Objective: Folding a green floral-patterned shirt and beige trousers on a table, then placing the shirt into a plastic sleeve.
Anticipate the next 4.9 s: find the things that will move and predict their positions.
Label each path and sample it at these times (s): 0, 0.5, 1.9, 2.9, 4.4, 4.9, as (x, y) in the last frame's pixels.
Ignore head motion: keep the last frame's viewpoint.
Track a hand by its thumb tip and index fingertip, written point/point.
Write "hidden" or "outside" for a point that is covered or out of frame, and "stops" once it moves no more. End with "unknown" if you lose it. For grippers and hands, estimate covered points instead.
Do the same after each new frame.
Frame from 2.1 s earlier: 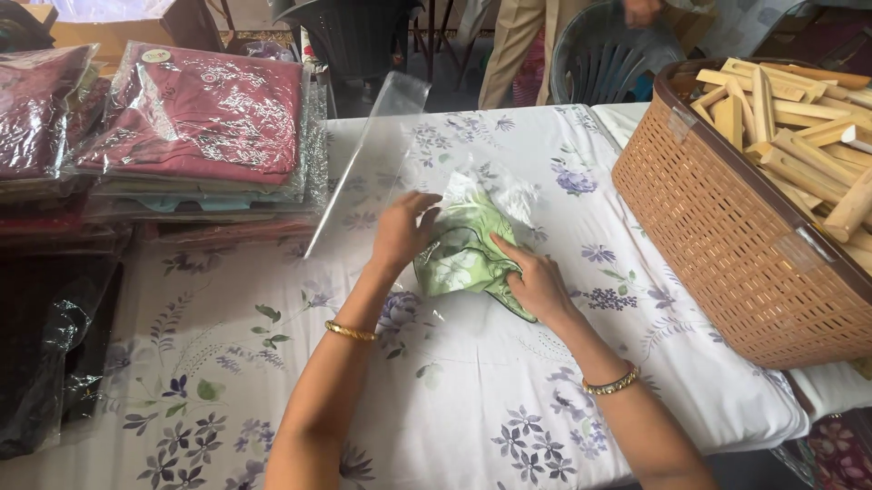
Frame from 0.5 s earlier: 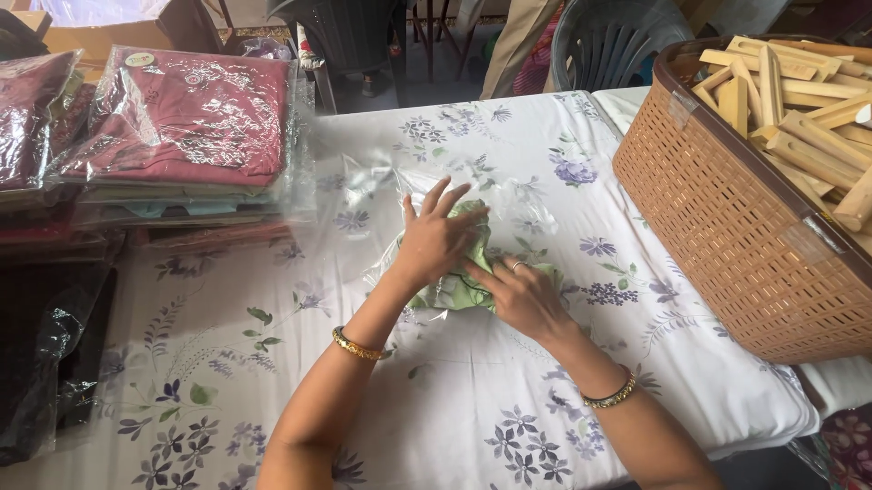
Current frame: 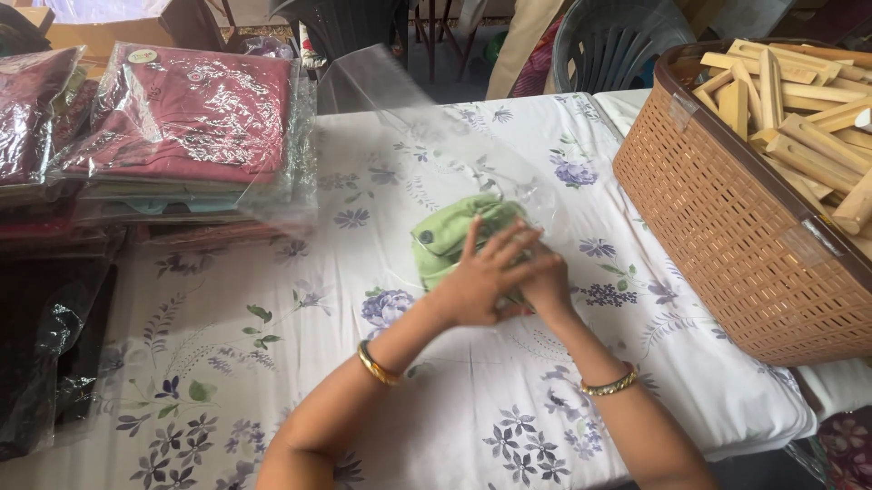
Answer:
green floral shirt: (466, 245) (484, 242) (439, 323) (433, 345) (433, 321) (410, 338)
clear plastic sleeve: (450, 184) (441, 190) (418, 310) (414, 337) (452, 322) (436, 338)
left hand: (527, 312)/(553, 262) (483, 302)/(503, 287) (565, 445)/(575, 445) outside/(570, 484) outside/(564, 474) outside/(564, 475)
right hand: (510, 257)/(512, 233) (528, 255)/(524, 216) (498, 302)/(473, 266) (443, 390)/(412, 339) (394, 329)/(368, 304) (402, 392)/(368, 350)

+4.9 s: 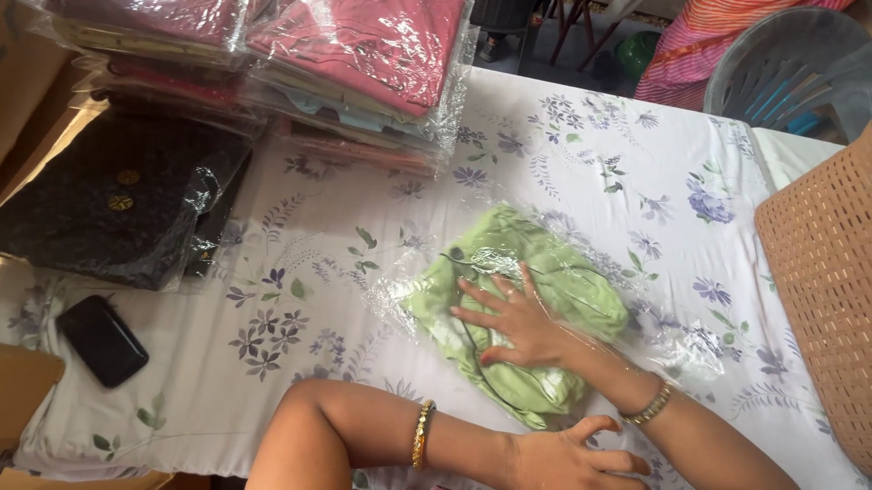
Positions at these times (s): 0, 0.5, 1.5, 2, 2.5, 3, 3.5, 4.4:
green floral shirt: (518, 310) (509, 294) (523, 274) (577, 241) (571, 242) (569, 242) (563, 235) (563, 236)
clear plastic sleeve: (542, 320) (538, 306) (555, 296) (590, 278) (590, 271) (583, 269) (556, 282) (560, 263)
left hand: outside outside outside outside outside (523, 431)/(583, 388) (437, 267)/(454, 261) (459, 258)/(464, 252)
right hand: (479, 357)/(454, 308) (463, 347)/(441, 294) (520, 249)/(510, 218) (534, 232)/(542, 188) (503, 280)/(494, 230) (634, 417)/(610, 377) (632, 323)/(636, 288) (659, 316)/(661, 304)

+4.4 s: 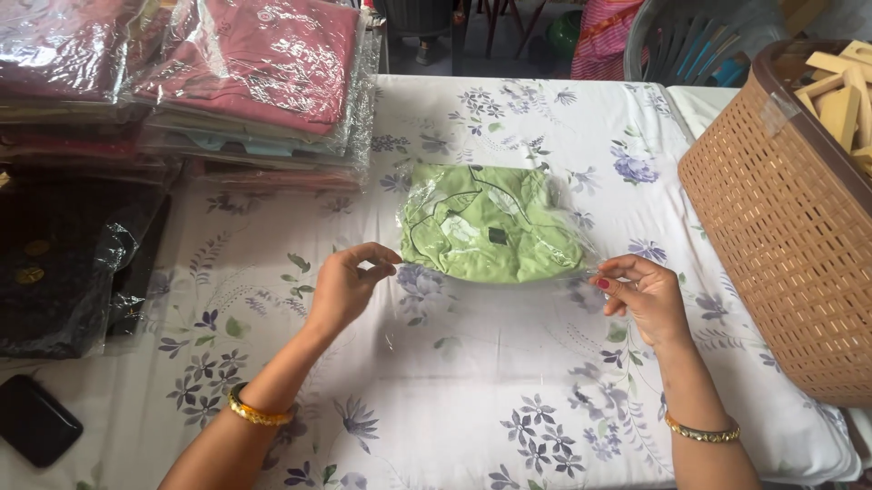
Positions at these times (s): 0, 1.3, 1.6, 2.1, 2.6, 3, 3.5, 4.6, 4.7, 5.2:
green floral shirt: (488, 225) (471, 273) (474, 265) (470, 266) (475, 265) (475, 266) (475, 265) (477, 265) (470, 262) (458, 229)
clear plastic sleeve: (490, 252) (473, 274) (475, 267) (470, 268) (475, 266) (475, 267) (475, 266) (477, 268) (470, 265) (458, 230)
left hand: (393, 266)/(398, 259) (361, 304)/(359, 272) (401, 254)/(389, 217) (477, 226)/(479, 191) (489, 234)/(485, 199) (488, 233)/(485, 199) (485, 225)/(482, 192) (398, 293)/(379, 272) (394, 288)/(372, 249) (369, 214)/(381, 177)
right hand: (602, 283)/(602, 270) (596, 325)/(593, 299) (553, 263)/(555, 239) (483, 239)/(484, 198) (490, 254)/(492, 206) (489, 251)/(491, 205) (492, 245)/(495, 203) (562, 305)/(565, 270) (553, 303)/(561, 265) (533, 262)/(547, 206)

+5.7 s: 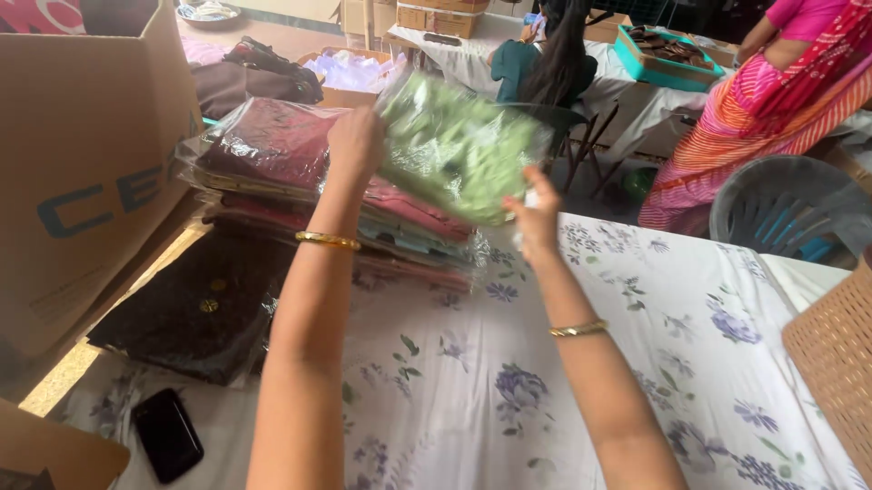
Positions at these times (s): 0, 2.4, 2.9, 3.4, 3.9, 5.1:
green floral shirt: (456, 147) (407, 169) stops
clear plastic sleeve: (456, 148) (406, 171) stops
beige trousers: hidden hidden hidden hidden (550, 388) (521, 358)
left hand: (379, 131)/(384, 126) outside (66, 382)/(67, 386) (267, 318)/(272, 323) (619, 364)/(623, 345) (368, 306)/(344, 277)
right hand: (505, 202)/(524, 168) (556, 303)/(553, 296) (543, 335)/(536, 317) (545, 400)/(529, 371) (625, 361)/(671, 312) (701, 354)/(748, 312)

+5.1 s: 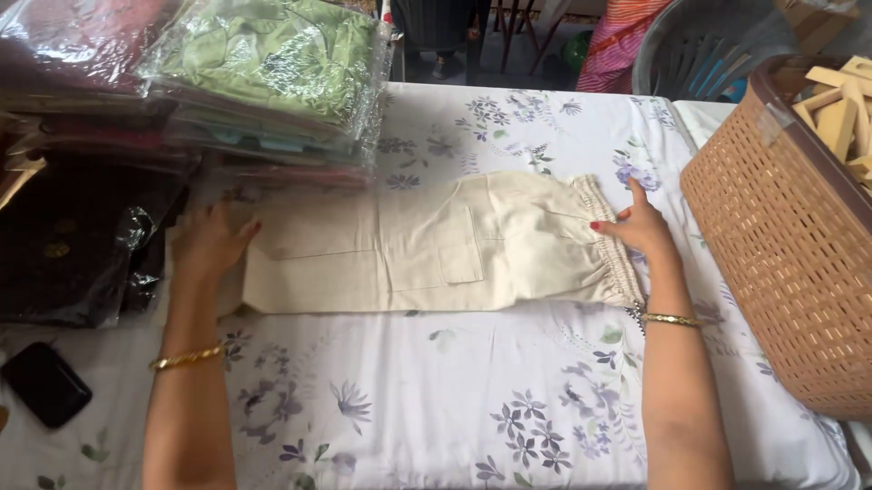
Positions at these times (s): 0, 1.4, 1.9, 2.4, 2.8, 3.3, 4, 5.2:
beige trousers: (422, 252) (435, 264) (437, 260) (429, 265) (424, 262) (434, 260) (426, 262) (482, 260)
left hand: (253, 224)/(219, 197) (213, 247)/(172, 211) (198, 253)/(189, 220) (200, 238)/(178, 232) (210, 225)/(190, 212) (201, 222)/(188, 220) (205, 222)/(187, 226) (344, 217)/(342, 185)
right hand: (594, 221)/(638, 174) (531, 233)/(533, 204) (442, 221)/(445, 191) (399, 233)/(396, 221) (410, 208)/(409, 200) (412, 200)/(416, 197) (571, 200)/(579, 194) (409, 244)/(402, 221)

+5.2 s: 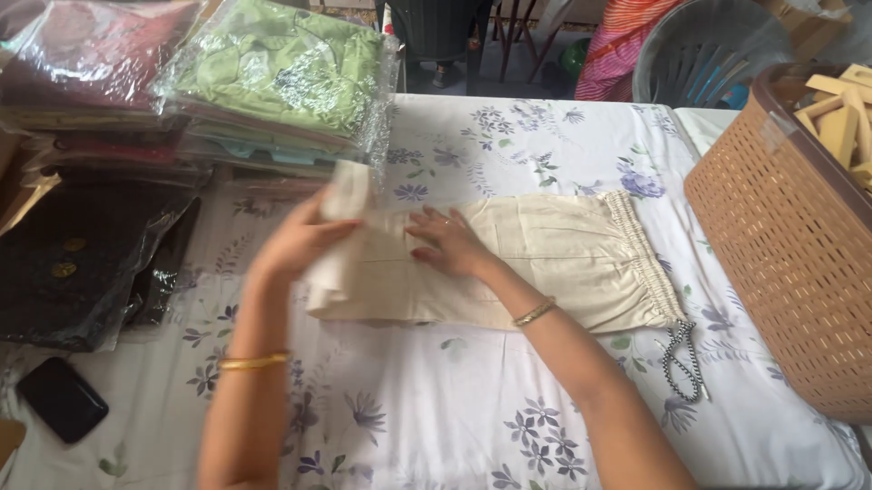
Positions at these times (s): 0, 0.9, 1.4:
beige trousers: (490, 265) (524, 267) (536, 266)
left hand: (356, 224)/(353, 193) (500, 280)/(505, 239) (482, 277)/(485, 235)
right hand: (418, 250)/(410, 228) (568, 252)/(576, 218) (511, 264)/(512, 229)

